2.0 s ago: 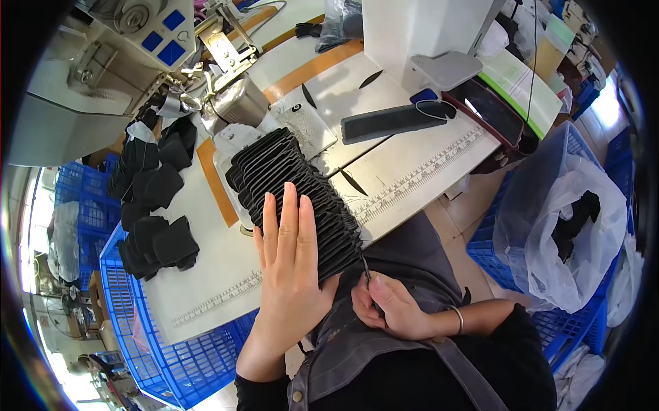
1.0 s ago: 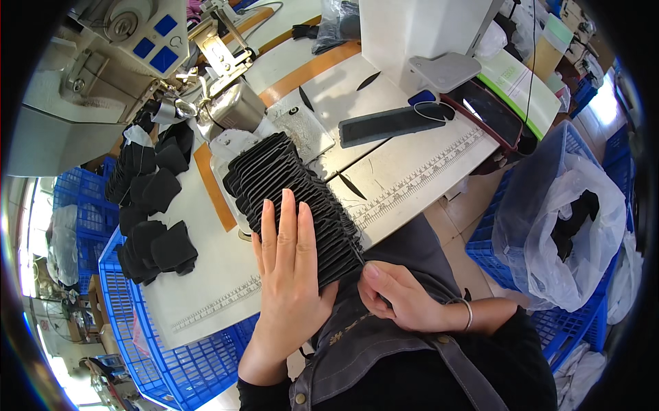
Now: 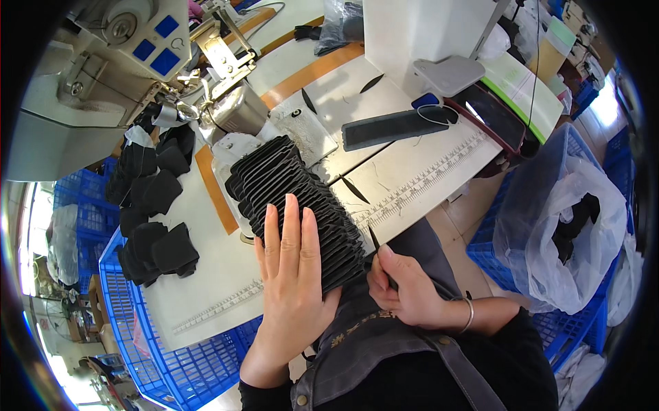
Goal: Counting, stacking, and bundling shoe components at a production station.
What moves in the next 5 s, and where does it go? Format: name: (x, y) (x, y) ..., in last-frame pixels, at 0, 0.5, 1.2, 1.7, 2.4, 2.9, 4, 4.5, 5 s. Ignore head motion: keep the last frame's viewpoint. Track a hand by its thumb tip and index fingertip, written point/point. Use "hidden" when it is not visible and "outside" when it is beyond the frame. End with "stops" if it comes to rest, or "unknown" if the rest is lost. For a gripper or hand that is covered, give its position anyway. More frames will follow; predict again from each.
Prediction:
long stack of black shoe pieces: (297, 209) (297, 209) (297, 209) (297, 209) (297, 209) (309, 211) (320, 207) (332, 200) (309, 213)
small stack of black shoe pieces: (173, 250) (173, 250) (173, 250) (173, 250) (173, 250) (173, 250) (162, 245) (174, 233) (206, 235)
metal thread snips: (379, 252) (357, 234) (358, 236) (356, 227) (406, 162) stops
right hand: (383, 247)/(382, 286) (358, 235)/(373, 269) (358, 245)/(376, 262) (355, 235)/(372, 250) (369, 283)/(364, 187) (338, 267)/(346, 189) (350, 271)/(345, 222) (393, 208)/(354, 195) (348, 265)/(340, 197)

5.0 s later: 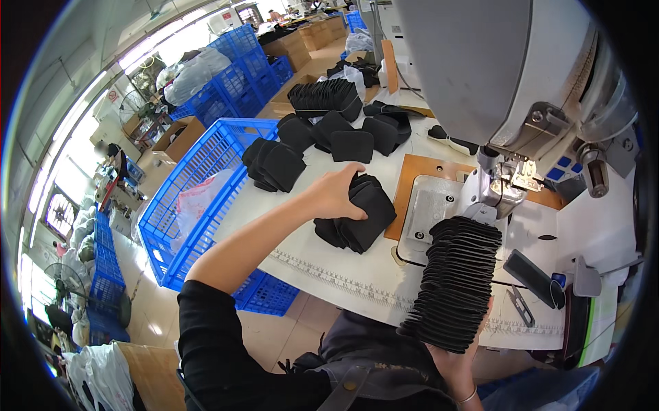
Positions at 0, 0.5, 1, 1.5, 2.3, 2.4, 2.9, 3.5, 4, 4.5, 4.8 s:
small stack of black shoe pieces: (360, 214) (353, 218) (352, 225) (355, 226) (350, 226) (347, 221) (350, 214) (352, 217) (350, 217) (346, 225) (325, 214)
left hand: (362, 220)/(359, 172) (355, 225)/(353, 179) (344, 250)/(332, 202) (335, 248)/(347, 205) (337, 244)/(351, 205) (335, 243)/(344, 200) (337, 232)/(347, 193) (336, 234)/(358, 194) (333, 233)/(360, 198) (334, 243)/(354, 206) (341, 248)/(371, 228)

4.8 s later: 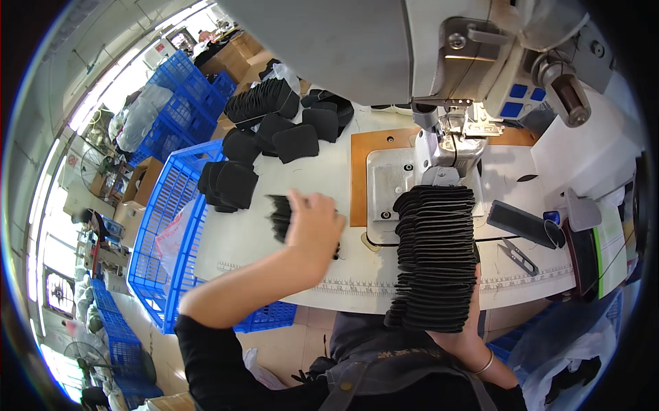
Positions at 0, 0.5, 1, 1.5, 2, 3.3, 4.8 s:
small stack of black shoe pieces: (288, 220) (333, 235) (327, 224) (328, 225) (332, 226) (320, 232) (416, 340)
metal thread snips: (519, 258) (519, 258) (519, 258) (519, 258) (519, 258) (519, 258) (484, 368)
left hand: (314, 248)/(338, 220) (312, 239)/(358, 209) (319, 246)/(337, 186) (322, 246)/(332, 189) (330, 245)/(332, 185) (310, 255)/(293, 211) (402, 364)/(406, 312)
right hand: (419, 311)/(466, 265) (420, 311)/(464, 264) (420, 313)/(466, 264) (419, 311)/(465, 264) (419, 313)/(470, 267) (417, 313)/(468, 264) (475, 375)/(491, 348)

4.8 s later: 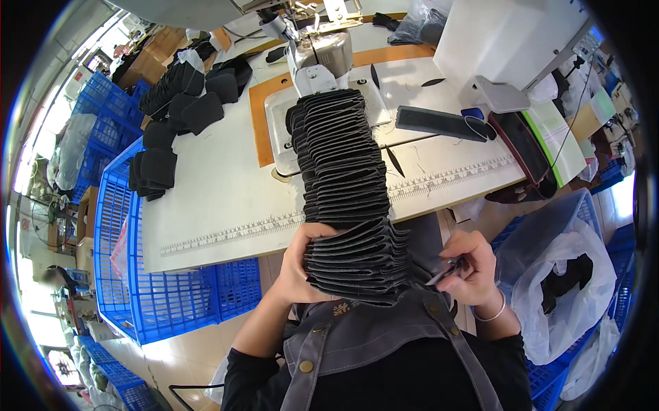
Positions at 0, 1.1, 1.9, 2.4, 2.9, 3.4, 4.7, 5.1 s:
small stack of black shoe pieces: (356, 262) (359, 269) (358, 274) (363, 275) stops
metal thread snips: (445, 271) (424, 273) (409, 281) (413, 284) (417, 286) (418, 287) (421, 281) (423, 282)
left hand: (353, 294)/(333, 234) (352, 292)/(335, 237) (352, 294)/(340, 241) (357, 294)/(346, 245) stops
right hand: (438, 283)/(445, 249) (423, 284)/(427, 271) (414, 292)/(422, 284) (405, 280)/(420, 285) (421, 292)/(429, 288) (418, 299)/(426, 289) (407, 302)/(424, 288) (407, 306)/(423, 290)

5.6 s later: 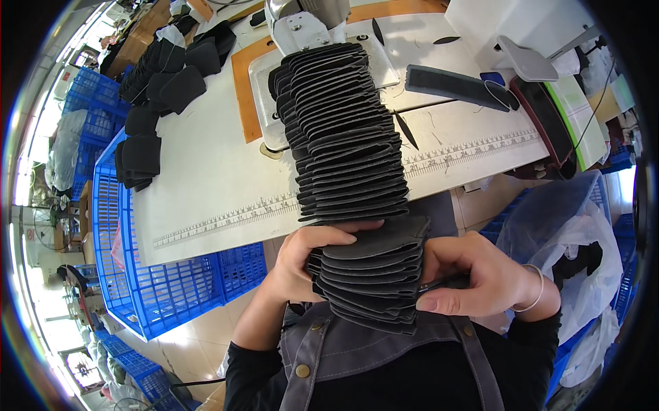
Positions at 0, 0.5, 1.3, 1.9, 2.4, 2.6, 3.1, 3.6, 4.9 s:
long stack of black shoe pieces: (342, 129) (342, 129) (342, 129) (342, 129) (342, 129) (338, 130) (351, 143) (353, 146) (354, 150)
small stack of black shoe pieces: (370, 273) (369, 271) (365, 265) (367, 271) (365, 264) (359, 261) (386, 241) (377, 237) hidden
metal thread snips: (439, 285) (435, 295) (465, 156) stops
white elastic band: (501, 95) (501, 95) (501, 94) (550, 137) (454, 287) (423, 261) (407, 270) (393, 277) (372, 281)
left hand: (362, 291)/(351, 238) (363, 290)/(353, 237) (353, 293)/(343, 234) (359, 293)/(348, 235) (358, 291)/(345, 236) (354, 294)/(338, 237) (374, 262)/(330, 217) (374, 269)/(300, 172) (310, 336)/(285, 323)
right hand: (418, 312)/(437, 289) (435, 307)/(453, 280) (505, 112)/(508, 104) (564, 118)/(558, 103) (403, 308)/(451, 220) (369, 280)/(401, 190) (382, 258)/(414, 189) (372, 262)/(399, 185) (371, 256)/(409, 172)

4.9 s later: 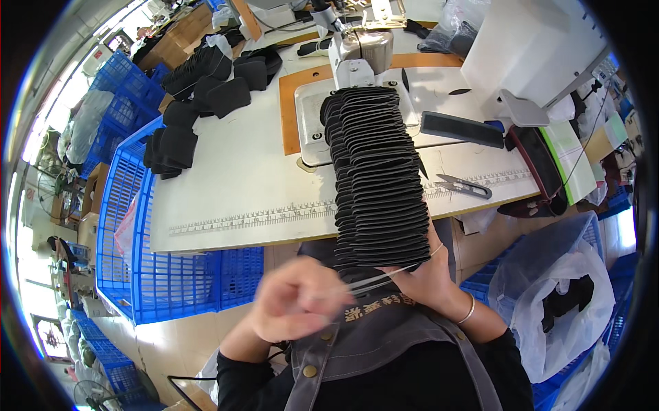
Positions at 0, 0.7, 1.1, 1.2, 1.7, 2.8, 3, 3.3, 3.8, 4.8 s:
long stack of black shoe pieces: (376, 175) (377, 179) (378, 195) (378, 197) (374, 179) (376, 183) (379, 189) (373, 187) (370, 181) (369, 182)
white elastic band: (383, 277) (378, 230) (386, 242) (386, 237) (373, 151) (359, 116) (335, 194) (333, 206) (329, 209) hidden
left hand: (328, 317)/(308, 301) (327, 176)/(329, 180) (341, 184)/(333, 196) (340, 184)/(332, 196) (322, 152)/(320, 155) (334, 116)/(345, 126) (337, 118)/(349, 128) (333, 131)/(338, 121) (311, 138)/(325, 127) (328, 193)/(325, 156)
right hand: (379, 266)/(417, 197) (383, 275)/(415, 204) (400, 281)/(422, 210) (409, 280)/(425, 208) (427, 164)/(414, 122) (394, 115)/(382, 114) (394, 117)/(378, 115) (405, 108)/(383, 113) (433, 118)/(414, 112) (419, 188)/(402, 153)

